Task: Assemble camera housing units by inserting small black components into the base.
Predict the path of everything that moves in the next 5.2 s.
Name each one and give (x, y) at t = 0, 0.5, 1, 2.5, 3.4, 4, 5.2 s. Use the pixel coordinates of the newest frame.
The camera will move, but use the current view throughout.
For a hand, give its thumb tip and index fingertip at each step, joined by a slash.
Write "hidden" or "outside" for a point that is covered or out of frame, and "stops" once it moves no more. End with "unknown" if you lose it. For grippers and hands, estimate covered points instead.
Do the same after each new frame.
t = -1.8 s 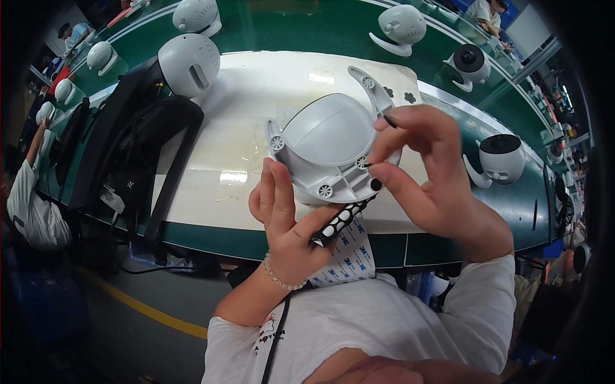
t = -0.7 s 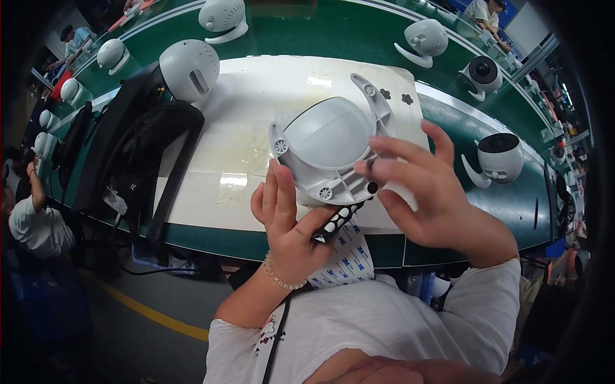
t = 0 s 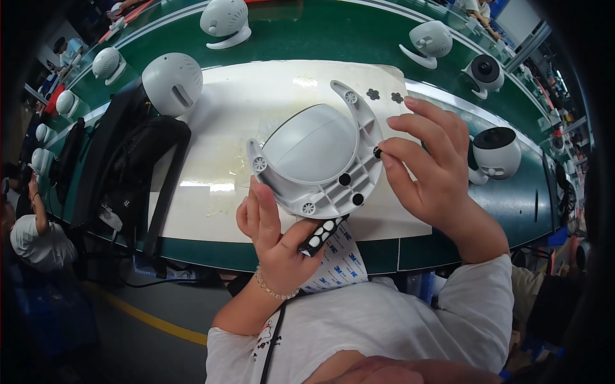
sheet of black adhesive pads: (325, 238) (325, 241) (314, 241) (329, 255) (327, 259) (329, 238) (328, 240)
left hand: (315, 229)/(319, 217) (315, 233)/(318, 221) (315, 231)/(305, 224) (331, 259)/(311, 248) (338, 260)/(316, 249) (329, 245)/(311, 237) (328, 233)/(315, 226)
right hand: (395, 157)/(392, 150) (418, 173)/(394, 147) (417, 78)/(415, 65) (370, 242)/(371, 222) (371, 253)/(377, 252) (385, 182)/(422, 144) (339, 210)/(325, 148)

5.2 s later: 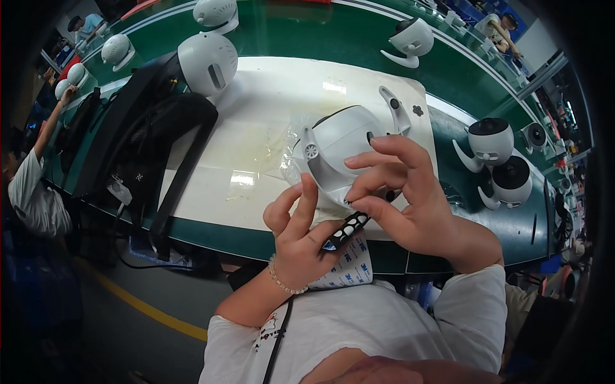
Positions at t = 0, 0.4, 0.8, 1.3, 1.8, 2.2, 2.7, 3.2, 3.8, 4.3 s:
white camera housing with crescent base: (348, 149) (344, 153) (346, 152) (331, 166) (328, 165) (339, 153) (416, 44) (504, 84) stops
sheet of black adhesive pads: (346, 236) (345, 236) (346, 234) (351, 232) (349, 232) (347, 231) (351, 228) (342, 228) (328, 224) (336, 251)
white camera housing with crescent base: (411, 40) (411, 40) (411, 40) (411, 40) (411, 40) (411, 40) (411, 40) (482, 71) (492, 92) (483, 156)
left hand: (346, 230)/(336, 221) (352, 229)/(338, 218) (352, 227)/(339, 219) (350, 229)/(342, 215) (355, 229)/(339, 222) (353, 227)/(337, 221) (344, 235)/(334, 223) (334, 238)/(324, 227) (327, 230)/(312, 225) (339, 259)/(319, 246)
right hand: (367, 206)/(369, 144) (366, 207)/(365, 167) (373, 175)/(368, 163) (327, 147)/(321, 143) (330, 155)/(323, 145) (383, 130)/(388, 84) (413, 50)/(413, 53) (447, 83)/(452, 83) (469, 90)/(471, 94) (459, 95)/(430, 107)

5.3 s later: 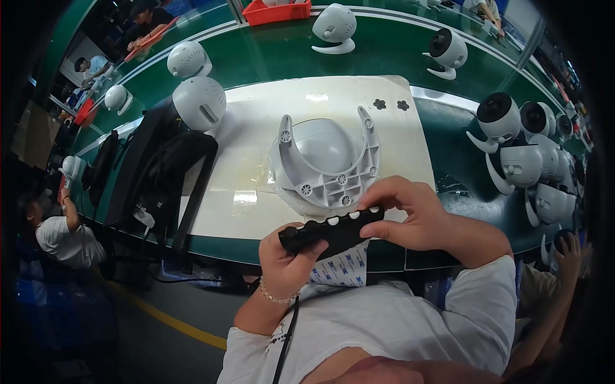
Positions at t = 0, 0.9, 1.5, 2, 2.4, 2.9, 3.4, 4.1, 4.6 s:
sheet of black adhesive pads: (332, 234) (332, 238) (329, 232) (325, 240) (322, 235) (331, 233) (349, 244) (344, 228) (328, 235)
white camera housing with crescent base: (334, 26) (334, 26) (334, 26) (394, 31) (452, 73) (460, 111) stops
left hand: (325, 240)/(315, 231) (333, 245)/(319, 239) (322, 244)/(307, 239) (313, 246)/(309, 233) (315, 243)/(305, 234) (322, 243)/(307, 242) (333, 253)/(342, 234) (330, 233)/(323, 223) (323, 227)/(315, 219)
right hand: (366, 232)/(363, 208) (366, 228)/(369, 223) (380, 146)/(393, 120) (376, 55)/(360, 39) (427, 104)/(424, 81) (398, 208)/(427, 140) (372, 239)/(374, 208) (379, 126)/(395, 64) (389, 149)/(396, 115)

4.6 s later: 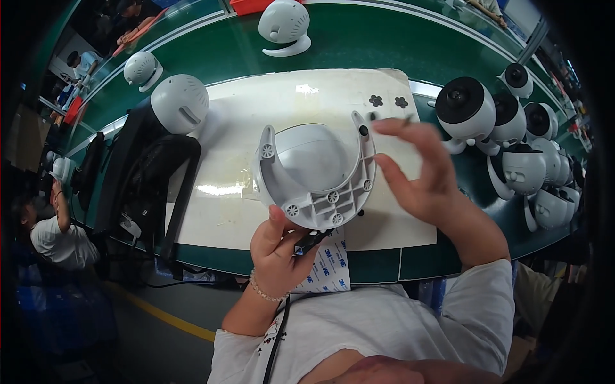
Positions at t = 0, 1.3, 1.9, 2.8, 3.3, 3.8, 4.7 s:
sheet of black adhesive pads: (318, 246) (316, 240) (321, 246) (329, 239) (324, 247) (332, 246) (334, 239)
white camera housing with crescent base: (312, 173) (306, 171) (312, 172) (308, 175) (307, 176) (307, 176) (301, 179)
left hand: (313, 236)/(304, 229) (313, 229)/(304, 228) (312, 241)/(309, 231) (311, 254)/(311, 238) (313, 253)/(322, 245) (312, 252)/(323, 240) (318, 244)/(325, 228)
right hand: (386, 158)/(396, 124) (338, 197)/(337, 187) (346, 248)/(339, 224) (348, 263)/(345, 266) (344, 272)/(327, 266) (353, 268)/(344, 268) (347, 212)/(344, 171)

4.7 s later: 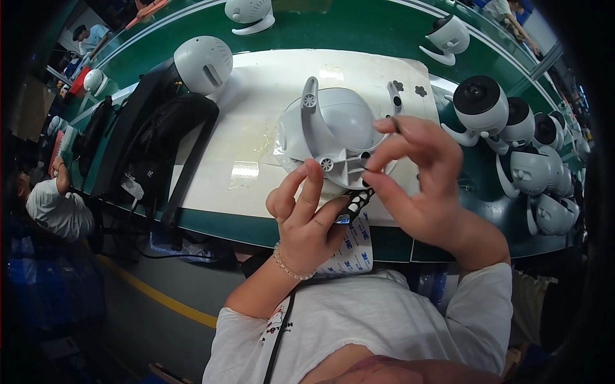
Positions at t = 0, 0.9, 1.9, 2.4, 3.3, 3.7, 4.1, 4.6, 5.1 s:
sheet of black adhesive pads: (353, 211) (354, 212) (323, 210) (320, 210) (314, 216) (335, 224) (335, 217) (343, 220) (342, 224)
white camera housing with crescent base: (338, 134) (325, 135) (365, 70) (439, 15) stops
white camera housing with crescent base: (249, 11) (249, 11) (249, 11) (249, 11) (355, 66) (341, 133) stops
left hand: (334, 217)/(345, 198) (340, 214)/(343, 202) (308, 218)/(300, 209) (307, 221)/(295, 211) (310, 225)/(295, 213) (328, 235)/(322, 221) (328, 229)/(318, 205) (340, 229)/(325, 222) (342, 229)/(330, 218)
right hand: (375, 178)/(389, 125) (334, 105)/(336, 94) (406, 39)/(394, 47) (382, 44)/(386, 46) (393, 42)/(379, 52) (385, 111)/(363, 112) (392, 207)/(400, 156) (384, 220)/(390, 198) (383, 218)/(385, 215)

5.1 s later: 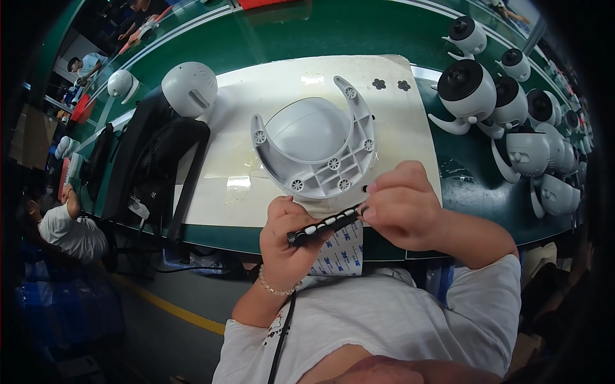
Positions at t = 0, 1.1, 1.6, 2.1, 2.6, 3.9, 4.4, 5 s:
sheet of black adhesive pads: (328, 228) (323, 226) (322, 224) (320, 222) hidden (322, 223) (314, 228) (316, 227)
left hand: (331, 232)/(317, 222) (325, 219)/(317, 212) (321, 217)/(318, 204) (322, 212)/(315, 199) unknown
right hand: (367, 219)/(365, 216) (368, 97)/(362, 41) (386, 130)/(395, 79) (381, 149)/(385, 102) (382, 173)/(377, 151) (344, 219)/(340, 211) (334, 231)/(327, 234) (330, 247)/(319, 248)

